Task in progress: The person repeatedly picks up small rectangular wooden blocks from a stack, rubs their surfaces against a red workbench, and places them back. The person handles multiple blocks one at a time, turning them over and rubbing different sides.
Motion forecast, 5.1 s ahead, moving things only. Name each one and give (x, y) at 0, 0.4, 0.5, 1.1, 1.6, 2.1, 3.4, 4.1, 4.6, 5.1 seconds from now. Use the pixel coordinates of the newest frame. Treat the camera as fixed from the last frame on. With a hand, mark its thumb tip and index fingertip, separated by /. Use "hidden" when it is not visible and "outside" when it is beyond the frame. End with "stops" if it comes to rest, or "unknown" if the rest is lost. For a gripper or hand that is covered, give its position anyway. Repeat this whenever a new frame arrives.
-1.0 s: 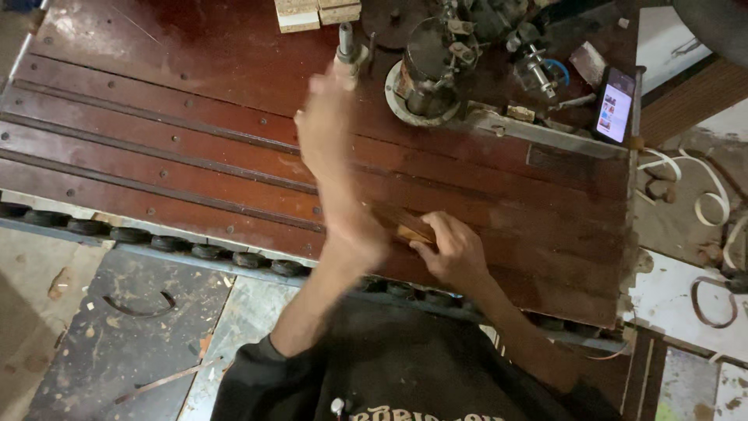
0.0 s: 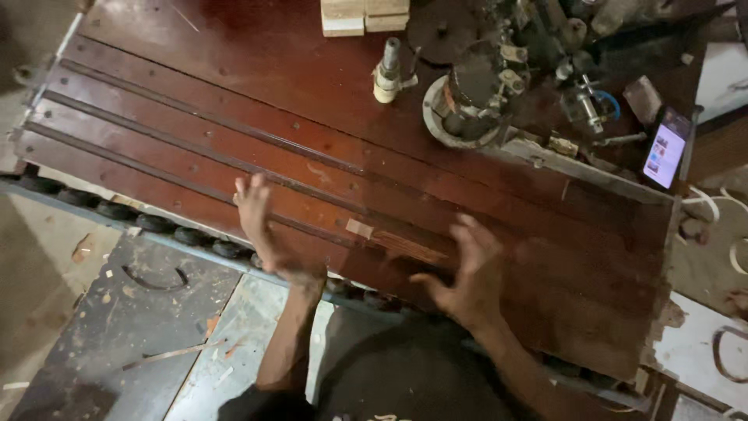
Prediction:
brown rectangular wooden block: (404, 246) (432, 255) (434, 257) (427, 246) (422, 237) (392, 230) (473, 386) (489, 356) (489, 358) (471, 367)
left hand: (305, 234)/(299, 164) (334, 203)/(364, 152) (399, 196)/(420, 159) (619, 279)/(615, 149) (449, 207)/(440, 170) (520, 302)/(541, 224) (441, 356)/(453, 347) outside/(458, 290) (474, 329)/(470, 307) (458, 399)/(490, 346)
right hand: (416, 270)/(444, 235) (421, 254)/(427, 241) (420, 255)/(415, 254) (411, 246)/(416, 227) (417, 250)/(430, 232) (442, 255)/(432, 232) (476, 403)/(457, 351) (500, 311)/(493, 279) (487, 319)/(485, 287) (472, 404)/(449, 358)

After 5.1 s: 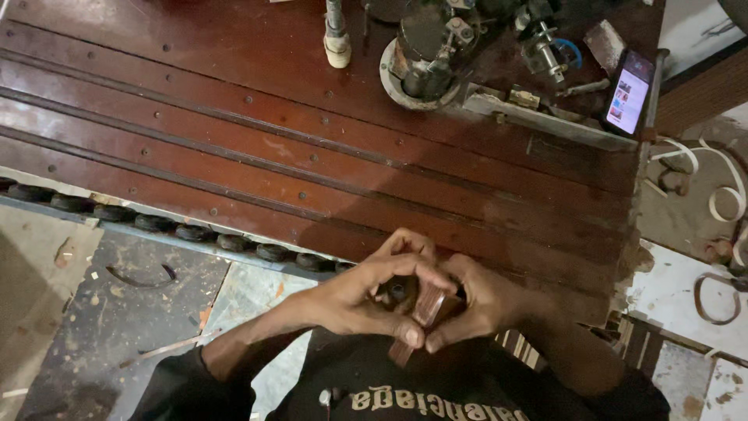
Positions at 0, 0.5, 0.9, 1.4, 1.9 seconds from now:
brown rectangular wooden block: (428, 316) (434, 312) (438, 294) (459, 318) (468, 216)
left hand: (413, 345)/(443, 293) (373, 292)/(365, 295) (420, 274)/(420, 246) (454, 272)/(453, 265) (432, 248)/(524, 187)
right hand: (430, 351)/(409, 311) (483, 297)/(480, 270) (487, 282)/(480, 263) (452, 314)/(450, 275) (433, 252)/(432, 208)

